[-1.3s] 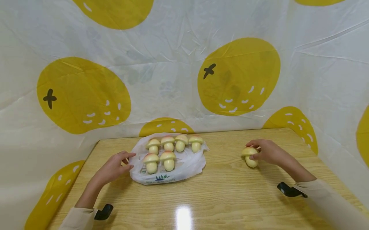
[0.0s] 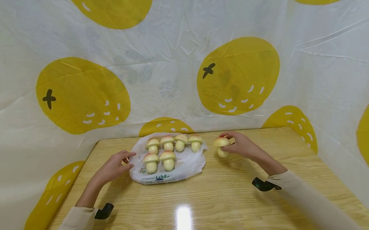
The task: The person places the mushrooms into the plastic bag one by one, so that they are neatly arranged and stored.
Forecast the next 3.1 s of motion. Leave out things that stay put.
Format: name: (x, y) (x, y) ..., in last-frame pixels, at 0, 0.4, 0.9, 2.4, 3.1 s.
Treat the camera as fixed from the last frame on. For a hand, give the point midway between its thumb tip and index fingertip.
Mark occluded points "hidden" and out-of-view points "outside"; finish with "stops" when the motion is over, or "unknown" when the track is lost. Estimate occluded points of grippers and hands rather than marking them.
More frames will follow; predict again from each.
pale yellow mushroom with red-tinted cap: (222, 146) (206, 144) (191, 145) (184, 156) (182, 156)
right hand: (224, 143) (209, 142) (193, 144) (186, 155) (186, 154)

